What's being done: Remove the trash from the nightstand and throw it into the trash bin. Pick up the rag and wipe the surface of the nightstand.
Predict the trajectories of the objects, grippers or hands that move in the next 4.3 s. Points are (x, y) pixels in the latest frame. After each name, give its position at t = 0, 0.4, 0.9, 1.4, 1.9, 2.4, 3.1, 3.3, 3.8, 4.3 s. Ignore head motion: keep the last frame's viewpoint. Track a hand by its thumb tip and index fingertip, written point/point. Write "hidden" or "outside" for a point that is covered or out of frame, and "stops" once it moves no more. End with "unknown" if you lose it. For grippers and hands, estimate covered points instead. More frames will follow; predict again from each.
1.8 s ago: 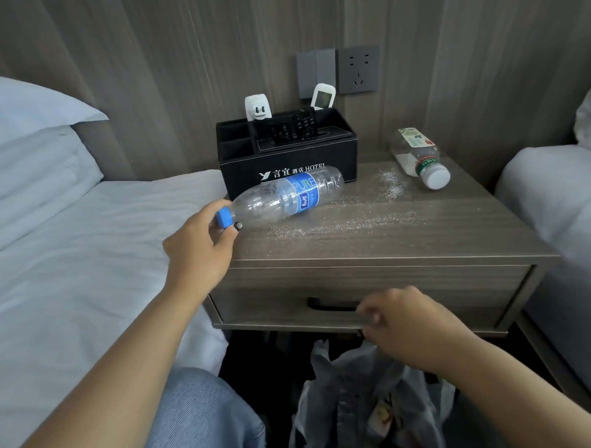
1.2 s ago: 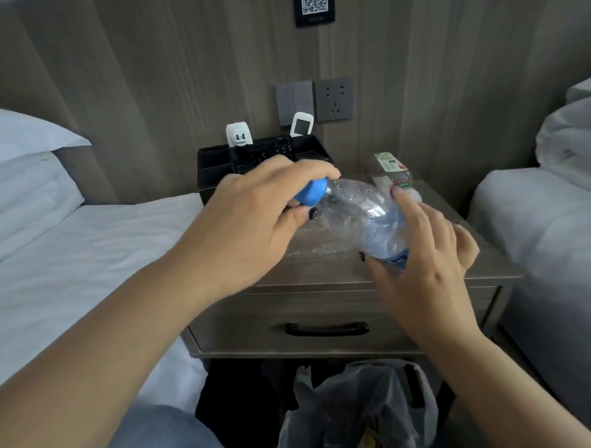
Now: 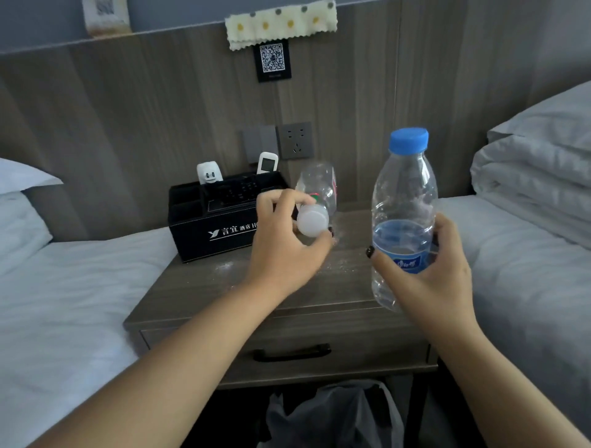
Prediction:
clear water bottle with blue cap and label: (404, 224) (346, 302) (247, 396) outside outside outside outside stops
clear bottle with white cap and red-green label: (316, 194) (165, 334) (187, 405) (196, 428) (225, 428) (243, 424) outside outside outside outside
left hand: (325, 233)/(315, 207) (121, 376)/(117, 319) (174, 396)/(199, 376) outside/(212, 401) (242, 429)/(234, 398) (227, 405)/(246, 374) (314, 445)/(311, 431) outside outside (267, 378)/(280, 351)
right hand: (372, 256)/(408, 214) (318, 351)/(344, 271) outside/(231, 340) (252, 430)/(222, 368) (289, 380)/(279, 364) outside outside outside outside/(364, 425) (338, 396)/(326, 355)

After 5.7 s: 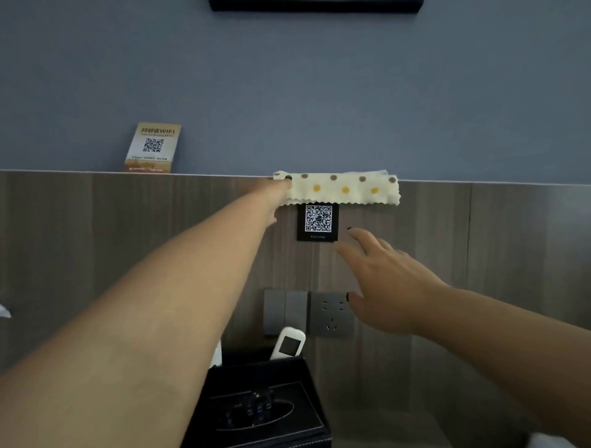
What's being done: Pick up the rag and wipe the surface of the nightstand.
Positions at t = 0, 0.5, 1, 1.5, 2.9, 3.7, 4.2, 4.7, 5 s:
cream polka-dot rag: (337, 188) (332, 167) hidden hidden hidden hidden hidden hidden hidden
left hand: (292, 182)/(279, 187) (309, 155)/(310, 157) (124, 434)/(222, 390) unknown
right hand: (350, 292)/(335, 247) (355, 208)/(368, 153) unknown

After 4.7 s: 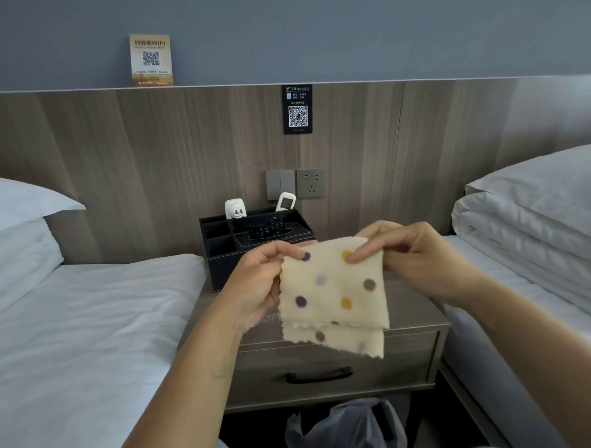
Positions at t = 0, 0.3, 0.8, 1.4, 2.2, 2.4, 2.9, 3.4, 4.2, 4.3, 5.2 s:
cream polka-dot rag: (333, 296) (332, 278) (345, 260) (349, 266) (218, 290) (220, 281) (232, 282) (232, 281) (247, 240) (246, 228) (253, 90)
black hotel organizer box with remotes: (254, 242) (254, 242) (254, 242) (254, 242) (250, 242) (251, 241) (253, 242) (259, 234) (300, 184) (307, 174) (302, 41)
left hand: (294, 268)/(306, 261) (300, 265)/(313, 243) (284, 234)/(310, 221) (321, 253)/(325, 241) (205, 251)/(212, 261) (203, 242)/(204, 252) (218, 251)/(219, 265) (224, 238)/(223, 244) (242, 203)/(229, 215) (238, 190)/(236, 198) (243, 38)/(243, 26)
right hand: (368, 259)/(351, 262) (367, 265)/(356, 233) (384, 218)/(370, 213) (359, 238)/(373, 217) (288, 248)/(299, 225) (289, 228)/(309, 230) (289, 228)/(299, 235) (303, 220)/(309, 225) (327, 226)/(311, 169) (331, 214)/(304, 159) (308, 73)/(293, 17)

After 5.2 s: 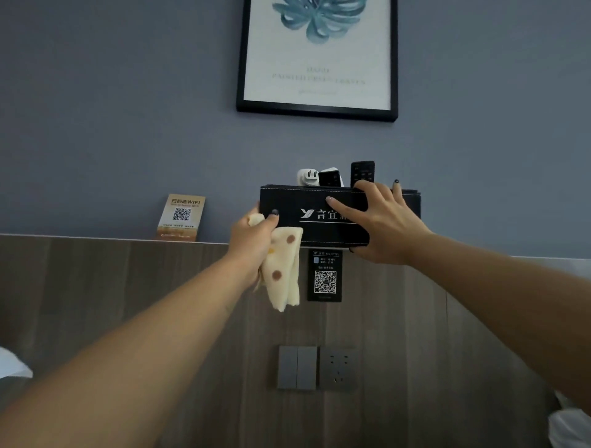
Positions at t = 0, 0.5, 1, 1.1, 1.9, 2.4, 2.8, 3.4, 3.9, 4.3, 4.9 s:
cream polka-dot rag: (281, 263) (289, 236) (291, 282) (289, 289) (292, 322) hidden hidden outside outside outside outside
black hotel organizer box with remotes: (340, 216) (339, 209) (336, 221) (336, 220) (332, 226) (332, 226) (332, 226) (332, 226) hidden hidden hidden
left hand: (277, 212)/(279, 202) (278, 192)/(272, 205) (290, 240)/(269, 221) (294, 246)/(272, 220) (269, 241)/(269, 268) outside unknown
right hand: (347, 247)/(332, 196) (348, 229)/(333, 187) (345, 244)/(329, 209) (346, 245)/(330, 210) (337, 260)/(333, 279) unknown

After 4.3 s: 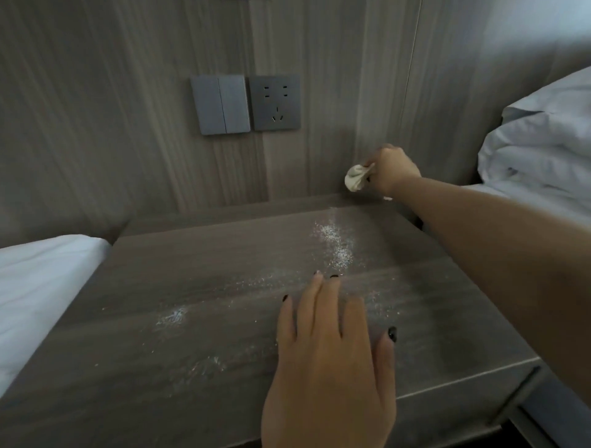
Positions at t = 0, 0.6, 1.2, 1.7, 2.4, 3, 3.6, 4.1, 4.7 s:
cream polka-dot rag: (360, 178) (361, 203) (401, 249) (451, 290) (442, 290) (453, 382) (433, 343) (402, 214) (333, 195)
left hand: (381, 338)/(355, 312) (378, 332)/(353, 321) (413, 423)/(415, 375) outside outside outside (360, 413)/(373, 366) (303, 303)/(301, 283) (271, 244)/(275, 241)
right hand: (370, 175)/(365, 170) (381, 203)/(363, 197) (433, 255)/(409, 242) (484, 290)/(442, 265) (446, 291)/(455, 313) (484, 389)/(456, 386) (451, 351)/(443, 348) (418, 225)/(410, 219) (349, 194)/(337, 195)

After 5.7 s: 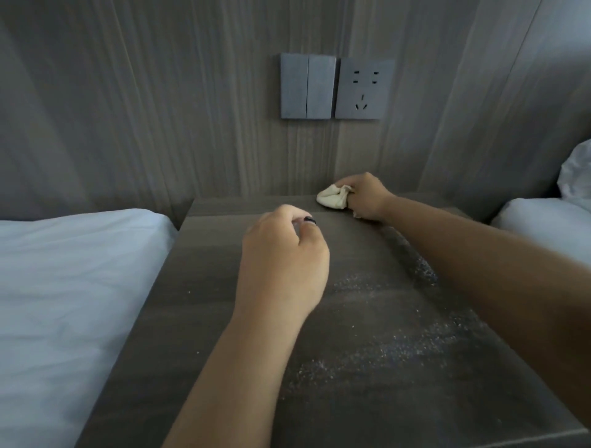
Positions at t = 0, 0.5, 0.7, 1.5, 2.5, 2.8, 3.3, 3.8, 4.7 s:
cream polka-dot rag: (335, 197) (308, 196) (287, 202) (208, 196) (225, 193) (204, 199) (243, 262) (189, 264) (161, 356)
left hand: (303, 215)/(317, 213) (185, 261)/(167, 250) (175, 250)/(161, 233) (167, 251)/(177, 220) (171, 244)/(150, 204) (174, 249)/(137, 200) (172, 216)/(134, 223) (30, 327)/(128, 304) (3, 327)/(96, 306)
right hand: (347, 198)/(332, 193) (308, 195)/(312, 194) (302, 199)/(290, 205) (211, 191)/(212, 192) (239, 191)/(224, 185) (217, 200)/(211, 195) (262, 247)/(236, 253) (211, 261)/(185, 270) (201, 330)/(123, 347)

